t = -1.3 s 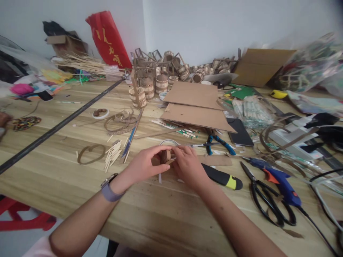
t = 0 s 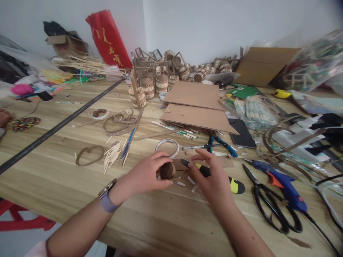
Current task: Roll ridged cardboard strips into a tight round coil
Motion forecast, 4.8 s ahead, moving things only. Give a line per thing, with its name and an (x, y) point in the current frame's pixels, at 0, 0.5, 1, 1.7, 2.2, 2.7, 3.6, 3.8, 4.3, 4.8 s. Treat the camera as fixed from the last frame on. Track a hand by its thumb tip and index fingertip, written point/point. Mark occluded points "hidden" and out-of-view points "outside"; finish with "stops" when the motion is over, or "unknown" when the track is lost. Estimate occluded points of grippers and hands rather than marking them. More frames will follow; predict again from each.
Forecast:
brown cardboard coil: (168, 171) (171, 178) (173, 180) (170, 171) (175, 169) (177, 171) (177, 173) stops
thin white tape roll: (167, 148) (171, 153) (173, 155) (168, 149) stops
small piece of white tape: hidden hidden hidden (212, 152) (183, 165) (181, 168) (182, 170) (182, 170) (180, 168) hidden
left hand: (169, 183)/(174, 163) (172, 191)/(179, 171) (174, 194)/(180, 172) (174, 184)/(176, 165) (180, 182)/(181, 162) (183, 184)/(182, 163) (183, 189)/(182, 166) (182, 188)/(182, 167) (181, 185)/(181, 166) (178, 184)/(181, 164)
right hand: (192, 162)/(194, 151) (192, 163)/(188, 153) (192, 162)/(194, 151) (208, 151)/(218, 149) (191, 165)/(189, 155) (188, 165)/(187, 156) (185, 170)/(187, 158) (183, 170)/(187, 158) (182, 171)/(190, 149) (181, 175)/(189, 154)

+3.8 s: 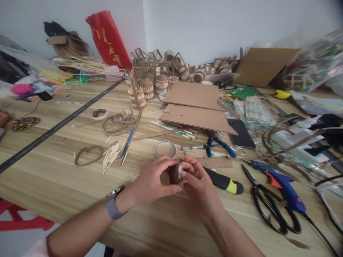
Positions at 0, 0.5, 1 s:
right hand: (182, 171)/(186, 158) (180, 171)/(189, 149) (179, 175)/(188, 154)

